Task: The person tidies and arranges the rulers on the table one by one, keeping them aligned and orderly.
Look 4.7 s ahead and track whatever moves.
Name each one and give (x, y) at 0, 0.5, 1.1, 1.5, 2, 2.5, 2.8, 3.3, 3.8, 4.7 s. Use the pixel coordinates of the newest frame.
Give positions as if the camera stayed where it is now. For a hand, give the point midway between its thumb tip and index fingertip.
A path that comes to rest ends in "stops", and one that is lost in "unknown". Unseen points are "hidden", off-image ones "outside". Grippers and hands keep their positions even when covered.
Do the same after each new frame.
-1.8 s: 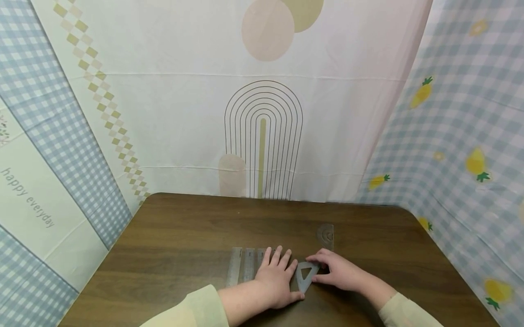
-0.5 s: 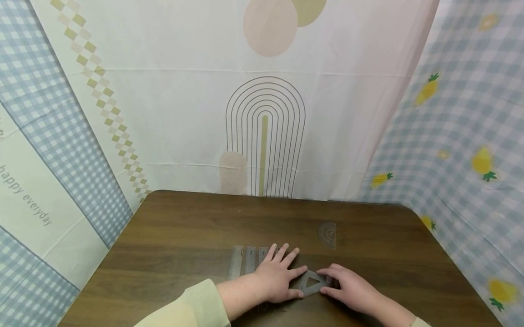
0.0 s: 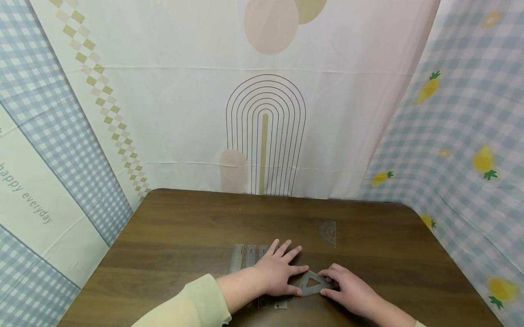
metal triangle ruler: (312, 283) (313, 288) (314, 292) (315, 294) stops
right hand: (319, 283) (320, 290) (320, 293) (321, 295) (322, 297) (322, 297) (322, 296) (324, 285) (328, 274) (336, 242)

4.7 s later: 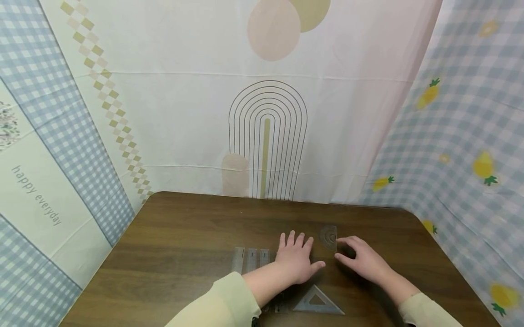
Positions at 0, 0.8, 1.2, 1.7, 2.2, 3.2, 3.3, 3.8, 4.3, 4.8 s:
left hand: (321, 249) (328, 240) (329, 239) unknown
right hand: (337, 247) (336, 232) (336, 227) (334, 228) (333, 229) (333, 229) (334, 228) (337, 227) (337, 226) (335, 223)

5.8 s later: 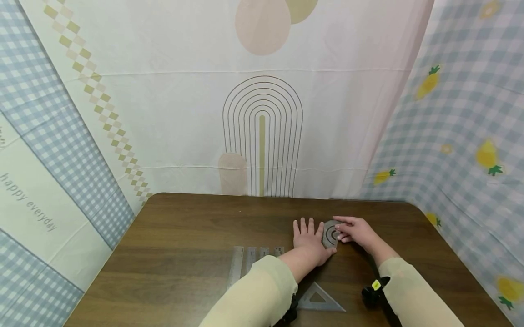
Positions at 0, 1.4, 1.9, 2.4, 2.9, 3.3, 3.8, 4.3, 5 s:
semicircular metal protractor: (331, 233) (340, 246) (346, 259) (358, 273) (366, 285) stops
left hand: (332, 235) (337, 247) (345, 259) (356, 274) (364, 286) stops
right hand: (336, 221) (348, 233) (356, 247) (368, 263) (376, 275) (379, 281) (380, 281) (378, 282) (373, 286)

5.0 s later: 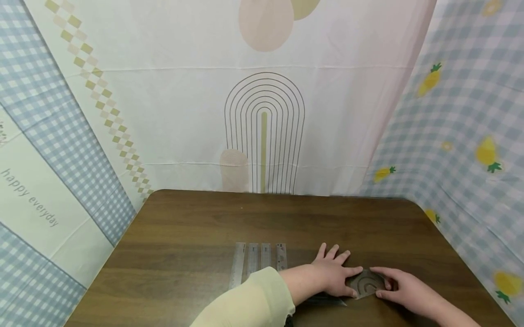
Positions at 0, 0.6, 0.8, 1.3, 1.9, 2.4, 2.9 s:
semicircular metal protractor: (368, 283) (369, 289) (370, 291) stops
right hand: (373, 280) (375, 287) (377, 291) (379, 294) stops

